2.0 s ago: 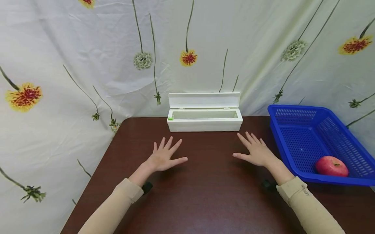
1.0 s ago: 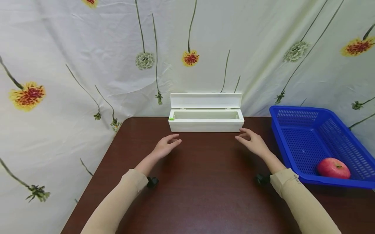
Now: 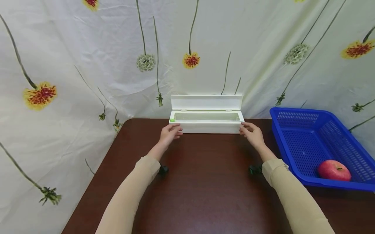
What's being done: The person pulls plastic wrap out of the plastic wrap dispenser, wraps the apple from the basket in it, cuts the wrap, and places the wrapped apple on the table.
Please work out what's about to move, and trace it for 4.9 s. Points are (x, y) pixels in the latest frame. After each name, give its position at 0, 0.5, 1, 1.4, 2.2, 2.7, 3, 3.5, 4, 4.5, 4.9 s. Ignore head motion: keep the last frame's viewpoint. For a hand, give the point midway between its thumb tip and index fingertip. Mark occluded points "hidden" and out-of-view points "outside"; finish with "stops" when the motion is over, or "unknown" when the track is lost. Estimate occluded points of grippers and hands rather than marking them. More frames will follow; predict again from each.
left hand: (173, 125) (172, 121) (172, 118) (173, 117) (175, 117) (172, 119) (170, 121) (170, 123) (168, 124) (168, 126) (167, 129)

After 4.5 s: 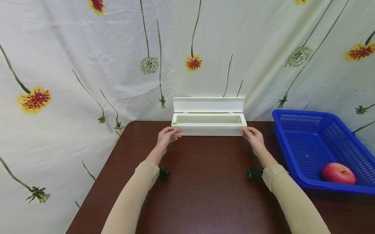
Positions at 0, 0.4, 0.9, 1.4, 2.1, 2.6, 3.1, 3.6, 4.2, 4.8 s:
clear plastic wrap sheet: (210, 127) (209, 128) (209, 129) (209, 130) (209, 131) (209, 132) (209, 134) stops
left hand: (170, 128) (170, 131) (169, 133) (169, 135) (168, 137) (168, 140) (168, 141) (167, 142) (167, 144) (167, 146)
right hand: (235, 128) (235, 131) (236, 133) (236, 135) (237, 138) (237, 140) (238, 141) (238, 142) (239, 144) (239, 146)

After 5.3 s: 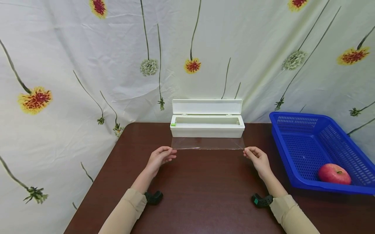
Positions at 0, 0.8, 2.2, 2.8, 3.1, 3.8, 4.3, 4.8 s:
clear plastic wrap sheet: (207, 138) (207, 140) (208, 142) (208, 143) (208, 143) (208, 145) stops
left hand: (165, 149) (165, 152) (164, 156) (163, 158) (163, 159) (163, 161) (163, 163) (162, 164)
right hand: (237, 149) (238, 151) (239, 156) (239, 158) (239, 159) (240, 162) (241, 163) (241, 165)

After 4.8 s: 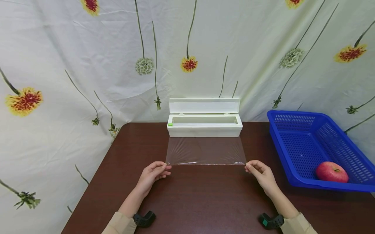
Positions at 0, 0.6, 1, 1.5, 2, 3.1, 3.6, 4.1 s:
clear plastic wrap sheet: (205, 146) (206, 147) (205, 148) (206, 149) (205, 150) (205, 152) stops
left hand: (159, 165) (159, 168) (159, 169) (158, 171) (158, 173) (157, 178) (156, 180) (156, 182)
right hand: (239, 165) (240, 167) (241, 169) (241, 171) (241, 173) (243, 178) (243, 180) (244, 182)

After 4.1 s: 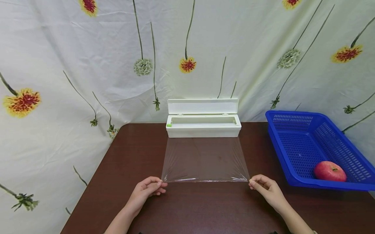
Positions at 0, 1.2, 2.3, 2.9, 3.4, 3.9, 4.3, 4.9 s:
left hand: (155, 183) (155, 184) (158, 178) (160, 172) (163, 170) (163, 173) stops
right hand: (243, 182) (242, 184) (241, 180) (239, 176) (236, 169) (237, 171) (243, 172) (248, 169)

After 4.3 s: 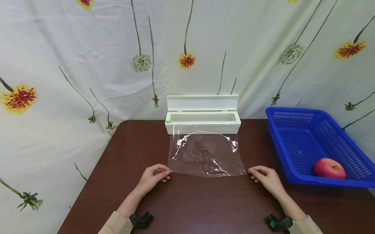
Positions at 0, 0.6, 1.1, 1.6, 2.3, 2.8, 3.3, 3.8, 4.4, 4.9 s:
right hand: (242, 169) (247, 166) (255, 161) (281, 143) (311, 132) (320, 136) (320, 142) (318, 149) (319, 151) (313, 155)

